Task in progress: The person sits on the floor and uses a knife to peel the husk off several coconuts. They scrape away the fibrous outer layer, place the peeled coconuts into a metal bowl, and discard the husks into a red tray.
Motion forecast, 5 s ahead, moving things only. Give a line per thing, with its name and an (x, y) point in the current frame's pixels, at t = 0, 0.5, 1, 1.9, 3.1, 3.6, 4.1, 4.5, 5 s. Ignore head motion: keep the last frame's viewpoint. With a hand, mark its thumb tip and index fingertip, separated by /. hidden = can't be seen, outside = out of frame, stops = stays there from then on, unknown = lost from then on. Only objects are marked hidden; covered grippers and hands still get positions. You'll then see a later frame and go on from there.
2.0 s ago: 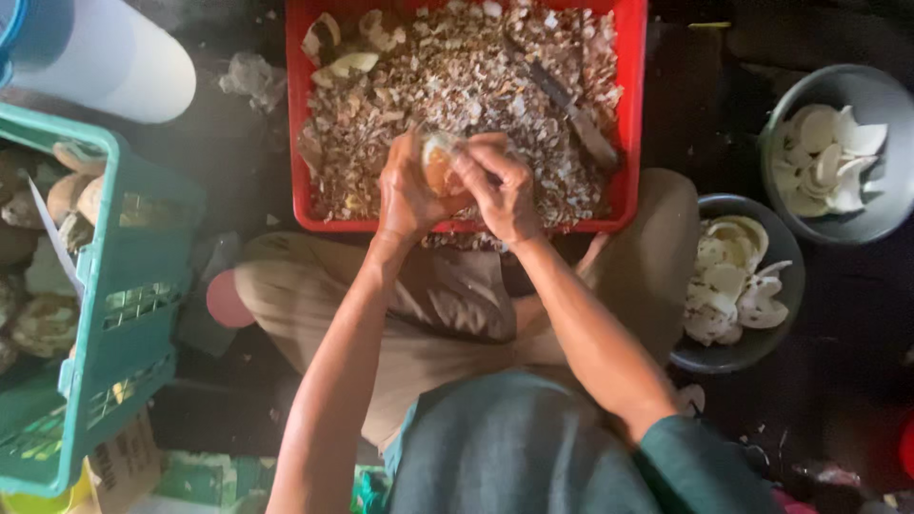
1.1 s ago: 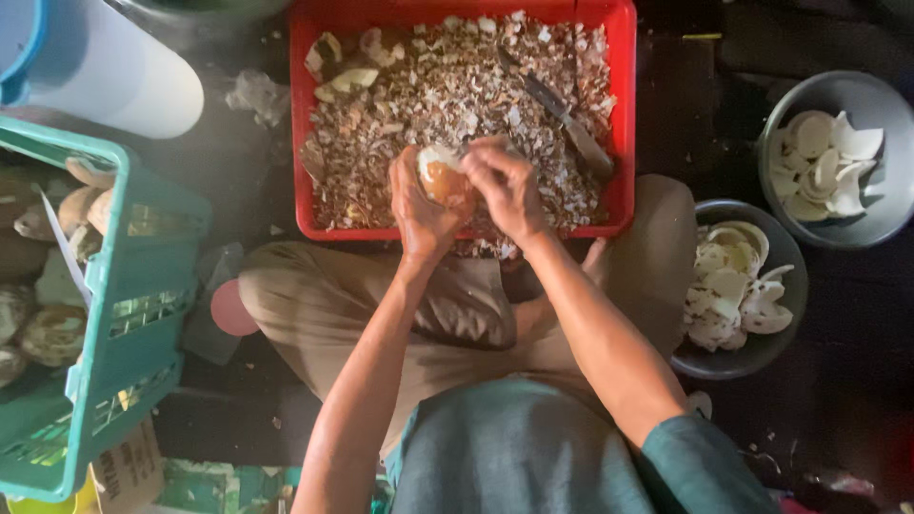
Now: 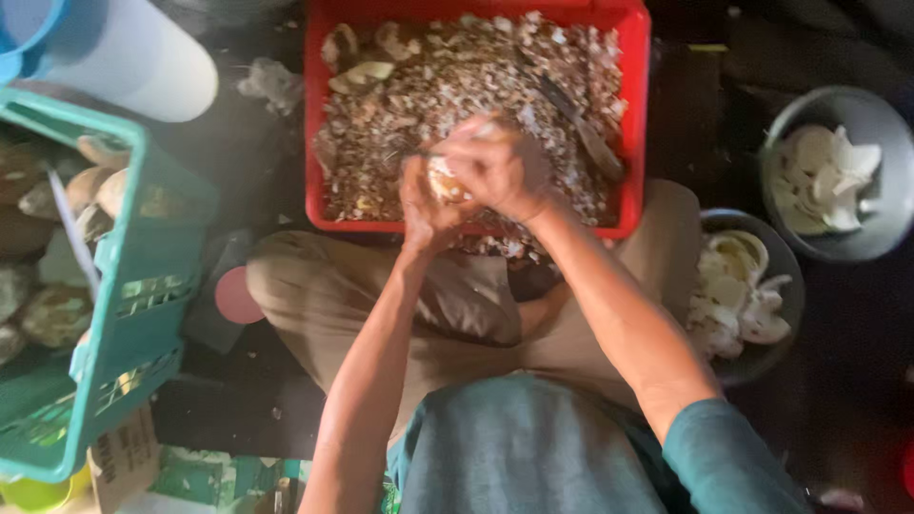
partly peeled coconut: (446, 178) (443, 176) (448, 168) (465, 172) (450, 182) (459, 175) (463, 177) (458, 176) (468, 170)
small metal peeling knife: (420, 153) (438, 146) (414, 168) (469, 140) (429, 156) (455, 140) (472, 130) (439, 137) (471, 134)
left hand: (481, 191)/(442, 159) (479, 188)/(417, 156) (492, 189)/(421, 147) (496, 216)/(440, 138) (483, 199)/(449, 169) (482, 186)/(448, 150) (487, 203)/(439, 145) (480, 201)/(450, 163) (501, 191)/(449, 142)
right hand: (441, 155)/(433, 151) (470, 163)/(473, 158) (465, 179)/(457, 171) (493, 161)/(484, 155) (471, 179)/(469, 175) (464, 156)/(468, 155) (486, 146)/(484, 140) (451, 147)/(449, 144) (491, 157)/(490, 173)

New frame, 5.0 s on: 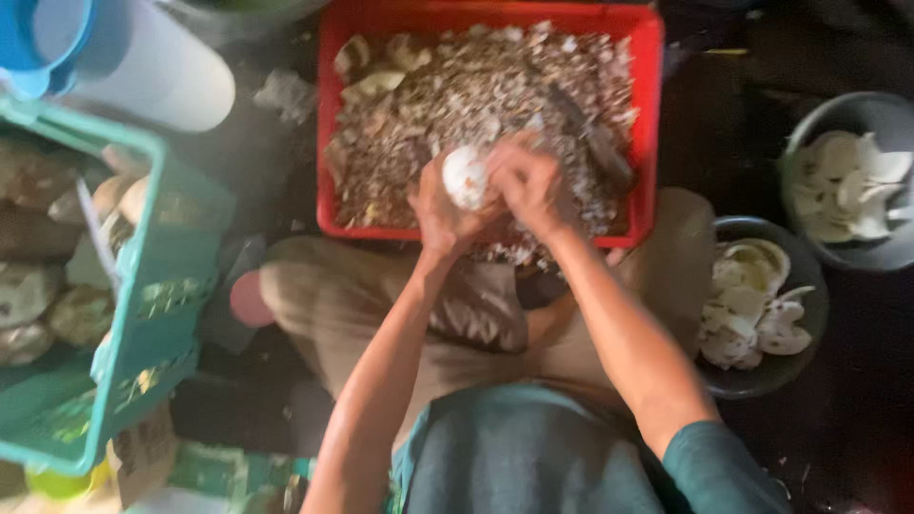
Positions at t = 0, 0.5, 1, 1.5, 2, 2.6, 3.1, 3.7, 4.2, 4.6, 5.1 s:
partly peeled coconut: (467, 177) (458, 172) (454, 175) (455, 173) (458, 182) (440, 170) (456, 186) (454, 173) (453, 168) (458, 181) (464, 183)
small metal peeling knife: (468, 142) (497, 139) (489, 153) (484, 141) (479, 130) (504, 139) (466, 157) (432, 147) (490, 122) (505, 142) (464, 137)
left hand: (500, 197)/(447, 150) (483, 208)/(439, 133) (483, 198)/(426, 145) (481, 194)/(433, 144) (467, 219)/(446, 118) (478, 186)/(396, 148) (477, 197)/(441, 134) (476, 181)/(441, 141) (480, 194)/(429, 140) (483, 213)/(422, 148) (483, 190)/(442, 144)
right hand: (487, 165)/(487, 181) (517, 153)/(511, 163) (499, 163)/(493, 165) (472, 155)/(468, 162) (500, 156)/(491, 154) (521, 165)/(514, 160) (488, 178)/(481, 177) (464, 164)/(461, 162) (508, 153)/(497, 157) (512, 160)/(503, 166) (474, 153)/(468, 157)

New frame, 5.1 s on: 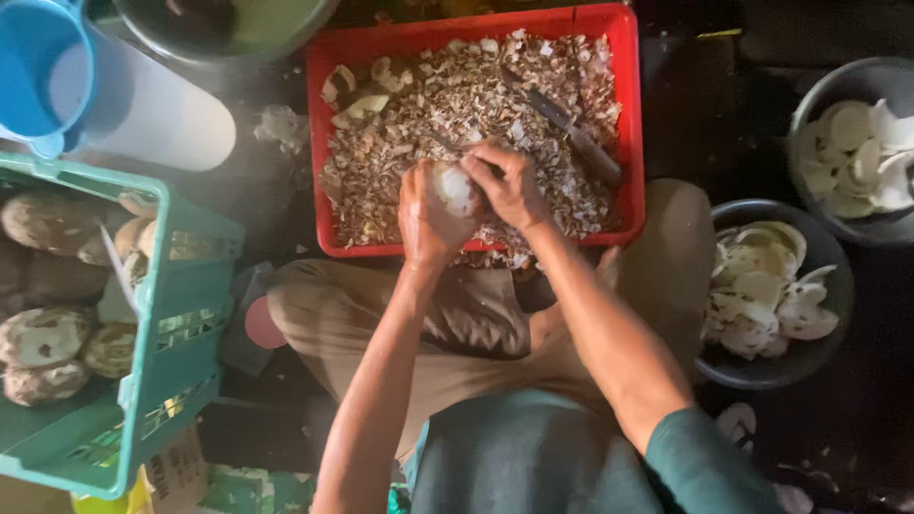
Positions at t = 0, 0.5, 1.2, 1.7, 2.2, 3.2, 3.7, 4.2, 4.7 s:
small metal peeling knife: (451, 147) (460, 152) (414, 170) (435, 163) (456, 156) (461, 153) (488, 140) (425, 176) (469, 151)
left hand: (475, 196)/(430, 156) (479, 188)/(431, 162) (476, 199)/(429, 166) (474, 199)/(431, 167) (470, 195)/(430, 170) (471, 197)/(438, 149) (473, 215)/(447, 164) (478, 208)/(437, 152) (473, 215)/(454, 170)
right hand: (461, 161)/(458, 166) (474, 177)/(471, 161) (441, 172)/(447, 167) (448, 163)/(446, 156) (465, 174)/(457, 168) (472, 170)/(471, 159) (504, 167)/(496, 162) (456, 194)/(455, 182) (489, 167)/(482, 169)

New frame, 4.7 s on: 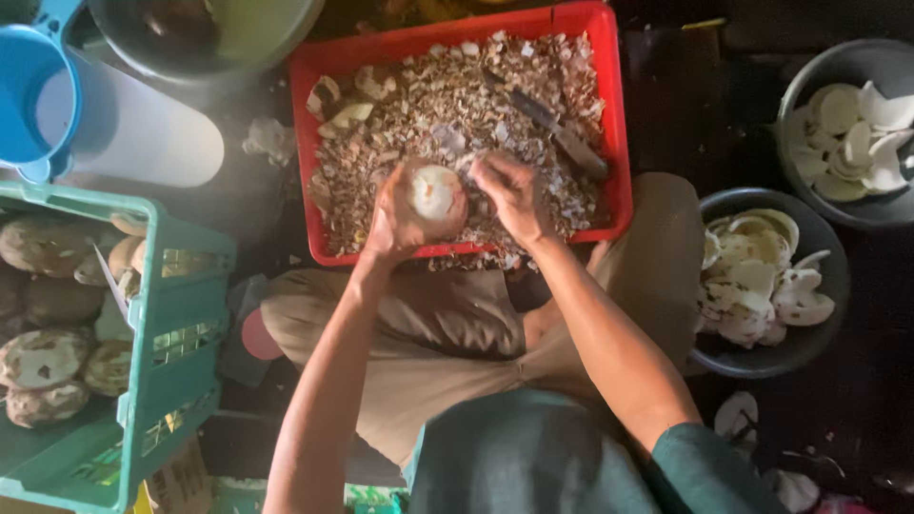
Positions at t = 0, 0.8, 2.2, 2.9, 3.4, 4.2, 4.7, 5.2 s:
small metal peeling knife: (457, 154) (417, 161) (395, 171) (423, 160) (409, 171) (380, 204) (445, 148) (478, 154)
left hand: (462, 217)/(442, 174) (464, 206)/(425, 173) (465, 210)/(421, 177) (463, 212)/(427, 181) (464, 213)/(430, 185) (466, 227)/(440, 203) (470, 213)/(406, 179) (472, 213)/(421, 162)
right hand: (477, 170)/(470, 172) (439, 181)/(434, 174) (444, 183)/(447, 182) (450, 171)/(446, 169) (444, 178)/(443, 174) (415, 204)/(407, 190) (469, 164)/(466, 167) (485, 167)/(479, 174)

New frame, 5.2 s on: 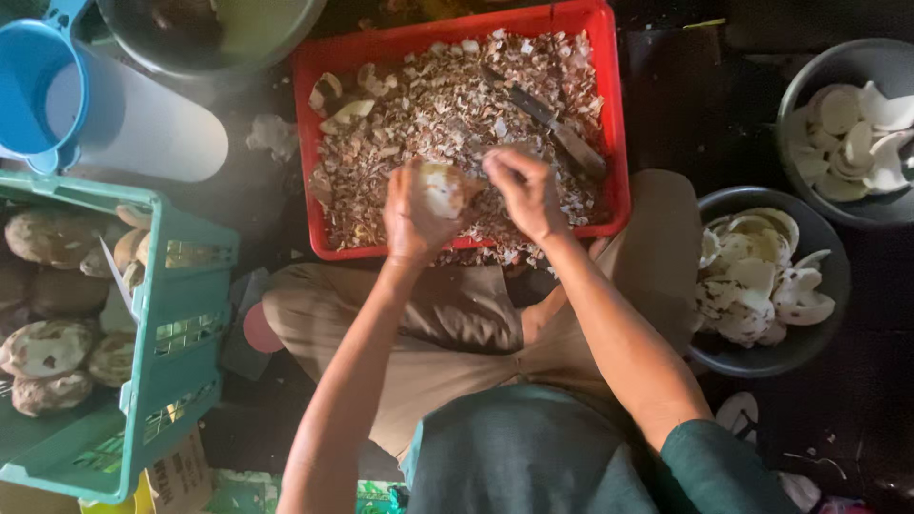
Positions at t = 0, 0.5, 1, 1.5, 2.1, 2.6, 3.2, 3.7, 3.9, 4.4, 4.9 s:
small metal peeling knife: (474, 154) (428, 152) (436, 149) (435, 155) (434, 162) (433, 149) (469, 139) (428, 153) (410, 159) (450, 141) (437, 146)
left hand: (469, 213)/(417, 163) (474, 203)/(421, 158) (471, 201)/(415, 149) (473, 214)/(419, 154) (460, 196)/(421, 157) (476, 208)/(426, 160) (468, 197)/(423, 161) (466, 205)/(427, 155) (463, 201)/(431, 160) (458, 234)/(421, 156) (467, 206)/(414, 164)
right hand: (481, 167)/(475, 174) (443, 167)/(445, 175) (451, 164)/(455, 177) (470, 177)/(468, 182) (456, 181)/(451, 177) (449, 162)/(449, 156) (485, 163)/(480, 164) (444, 184)/(443, 179) (445, 165)/(439, 159) (470, 160)/(469, 170) (439, 180)/(436, 188)

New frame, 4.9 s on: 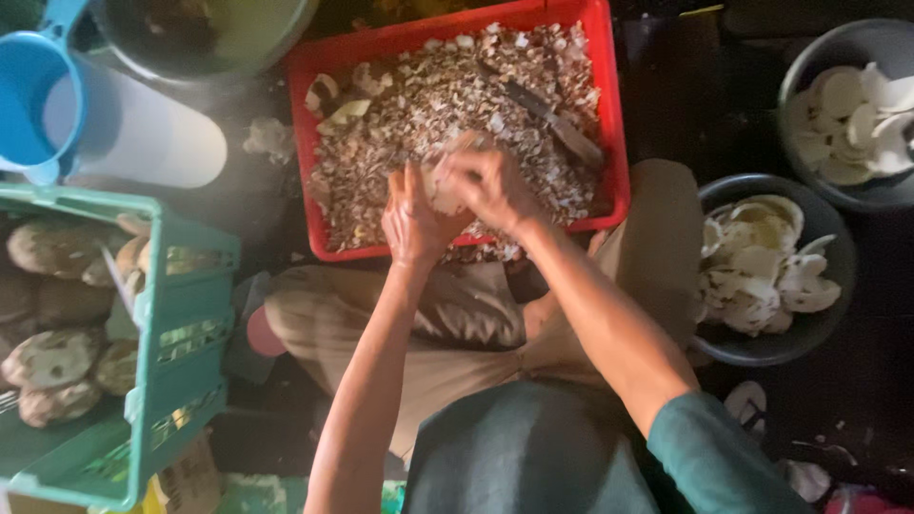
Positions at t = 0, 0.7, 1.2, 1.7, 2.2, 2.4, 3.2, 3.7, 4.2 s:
partly peeled coconut: (443, 190) (443, 200) (438, 208) (437, 196) (440, 192) (446, 197) (447, 199) (448, 196) (444, 202)
small metal peeling knife: (437, 148) (417, 155) (464, 148) (477, 143) (406, 171) (433, 164) (429, 160) (427, 158) (440, 161)
right hand: (440, 181)/(437, 189) (442, 168)/(435, 164) (482, 163)/(473, 163) (498, 167)/(492, 166) (435, 181)/(429, 172) (447, 168)/(439, 167) (475, 176)/(470, 174) (444, 172)/(439, 168) (460, 177)/(455, 173)

